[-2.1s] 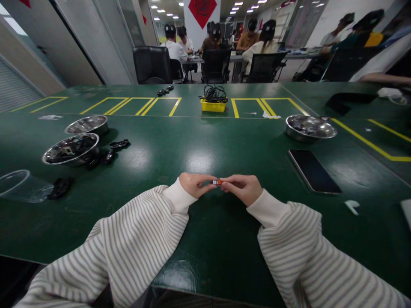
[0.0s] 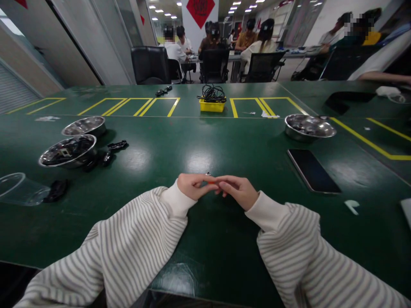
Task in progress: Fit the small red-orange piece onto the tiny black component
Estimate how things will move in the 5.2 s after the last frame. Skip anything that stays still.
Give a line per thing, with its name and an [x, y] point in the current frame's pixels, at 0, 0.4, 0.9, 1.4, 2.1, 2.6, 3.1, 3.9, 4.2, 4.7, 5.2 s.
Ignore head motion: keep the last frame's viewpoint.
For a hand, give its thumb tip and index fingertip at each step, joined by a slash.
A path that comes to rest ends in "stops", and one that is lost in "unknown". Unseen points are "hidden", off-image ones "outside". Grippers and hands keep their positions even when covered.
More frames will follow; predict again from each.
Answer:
small red-orange piece: [215, 182] [216, 186] [220, 183] [219, 184] [218, 184] [184, 160] hidden hidden [199, 166] [221, 182] [222, 182]
tiny black component: [207, 175] [207, 175] [211, 181] [211, 181] [213, 183] [180, 161] [169, 158] [214, 181] stops
left hand: [213, 184]/[209, 178] [218, 192]/[213, 173] [211, 184]/[209, 178] [211, 186]/[210, 179] [213, 187]/[212, 181] [180, 164]/[179, 158] [171, 160]/[168, 156] [168, 155]/[164, 155] [198, 169]/[196, 164] [215, 185]/[212, 172] [212, 185]/[213, 179]
right hand: [220, 184]/[213, 182] [219, 189]/[215, 184] [223, 188]/[218, 182] [222, 187]/[218, 183] [221, 188]/[218, 183] [224, 186]/[220, 180] [224, 185]/[219, 185] [224, 186]/[221, 182] [223, 182]/[219, 180] [222, 186]/[221, 181] [222, 188]/[222, 182]

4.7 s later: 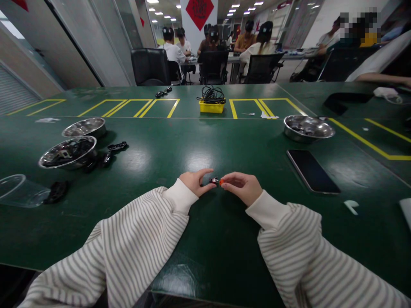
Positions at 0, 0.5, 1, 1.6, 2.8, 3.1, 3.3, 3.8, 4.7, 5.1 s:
small red-orange piece: [222, 182] [222, 183] [222, 182] [222, 182] [221, 184] [221, 183] [218, 181] [164, 156] [173, 161] [177, 163]
tiny black component: [215, 181] [215, 181] [216, 182] [216, 183] [216, 185] [215, 184] [213, 181] [160, 157] [213, 183] [213, 183]
left hand: [215, 185]/[212, 172] [213, 185]/[213, 180] [213, 187]/[215, 180] [215, 187]/[215, 180] [214, 189]/[215, 183] [214, 189]/[214, 183] [211, 184]/[210, 177] [158, 160]/[160, 156] [175, 161]/[169, 154] [180, 165]/[175, 161]

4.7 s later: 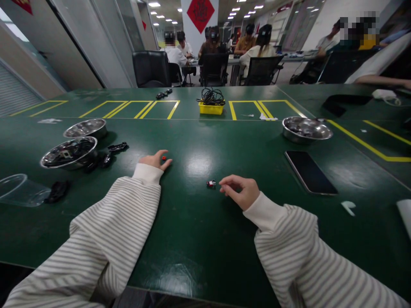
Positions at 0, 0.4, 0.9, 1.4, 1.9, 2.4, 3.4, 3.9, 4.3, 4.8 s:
small red-orange piece: [172, 162] [176, 164] [217, 187] [221, 183] [218, 185] [181, 158] [160, 159] [161, 161] [204, 183] [217, 187]
tiny black component: [211, 184] [211, 184] [212, 184] [212, 183] [214, 186] [177, 159] [214, 183] stops
left hand: [174, 162]/[168, 155] [179, 166]/[174, 162] [217, 193]/[217, 183] [212, 187]/[212, 182] [214, 190]/[215, 183] [178, 162]/[175, 157] [210, 183]/[206, 174] [162, 161]/[159, 160] [202, 186]/[201, 181] [216, 191]/[214, 178]
right hand: [224, 187]/[220, 186] [223, 187]/[219, 185] [219, 187]/[216, 190] [221, 183]/[221, 186] [219, 184]/[218, 188] [226, 178]/[219, 181] [224, 180]/[219, 186] [224, 181]/[219, 188] [223, 181]/[220, 180] [219, 186]/[216, 183]

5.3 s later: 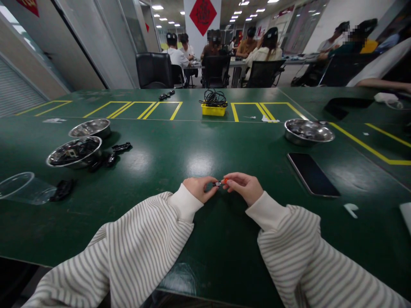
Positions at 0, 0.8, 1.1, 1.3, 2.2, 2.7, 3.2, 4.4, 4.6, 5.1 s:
small red-orange piece: [225, 181] [221, 180] [221, 180] [221, 181] [222, 185] [221, 186] [178, 158] [163, 161] stops
tiny black component: [218, 184] [216, 182] [217, 183] [217, 184] [216, 186] [216, 187] [175, 158] [198, 173] [196, 172] [222, 193]
left hand: [216, 188]/[214, 183] [216, 186]/[215, 179] [215, 186]/[216, 180] [215, 187]/[216, 180] [215, 190]/[214, 183] [215, 190]/[215, 184] [176, 162]/[173, 157] [198, 176]/[196, 172] [197, 174]/[195, 170] [220, 196]/[220, 189]
right hand: [226, 182]/[224, 179] [223, 181]/[220, 177] [223, 184]/[221, 179] [223, 185]/[220, 179] [224, 189]/[221, 184] [224, 190]/[221, 185] [227, 184]/[224, 182] [296, 171]/[323, 173] [297, 172]/[325, 172] [233, 188]/[233, 177]

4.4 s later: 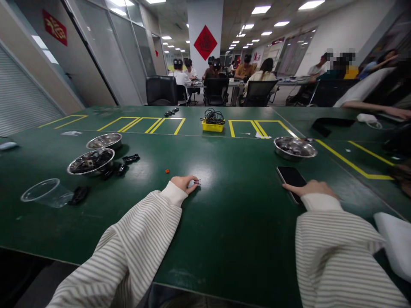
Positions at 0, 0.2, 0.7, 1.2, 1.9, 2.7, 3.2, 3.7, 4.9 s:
small red-orange piece: [168, 171] [168, 171] [168, 171] [168, 171] [205, 183] [222, 188] stops
tiny black component: [197, 182] [195, 182] [218, 201] [220, 202] [218, 190] [216, 189] [217, 190] [216, 191] [219, 189]
left hand: [197, 185]/[195, 182] [196, 183]/[194, 180] [216, 203]/[216, 197] [178, 174]/[172, 168] [205, 186]/[202, 183] [220, 191]/[220, 186] [217, 194]/[216, 186] [215, 193]/[215, 190] [218, 193]/[219, 188]
right hand: [283, 183]/[307, 185] [283, 183]/[309, 184] [227, 196]/[228, 186] [217, 205]/[216, 199] [216, 193]/[215, 185] [226, 188]/[225, 186] [226, 191]/[225, 188] [225, 196]/[222, 188] [223, 191]/[224, 191]

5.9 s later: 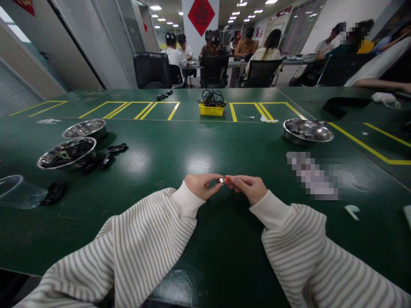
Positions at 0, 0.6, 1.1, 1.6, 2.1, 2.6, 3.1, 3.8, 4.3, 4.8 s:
small red-orange piece: [227, 181] [182, 157] [176, 156] [170, 156] [188, 161] [222, 186] [223, 187] [222, 189] stops
tiny black component: [221, 181] [178, 158] [171, 157] [212, 187] [212, 187] [212, 186] stops
left hand: [220, 184]/[220, 178] [179, 160]/[175, 156] [174, 160]/[170, 156] [195, 171]/[188, 161] [190, 164]/[186, 161] [221, 193]/[216, 178] [219, 193]/[214, 186] stops
right hand: [231, 179]/[224, 179] [232, 183]/[225, 178] [231, 186]/[224, 185] [237, 186]/[227, 188] [231, 185]/[223, 185] [224, 191]/[220, 186] [224, 192]/[223, 187] [222, 192]/[221, 188] [223, 190]/[220, 188] [223, 188]/[223, 186]

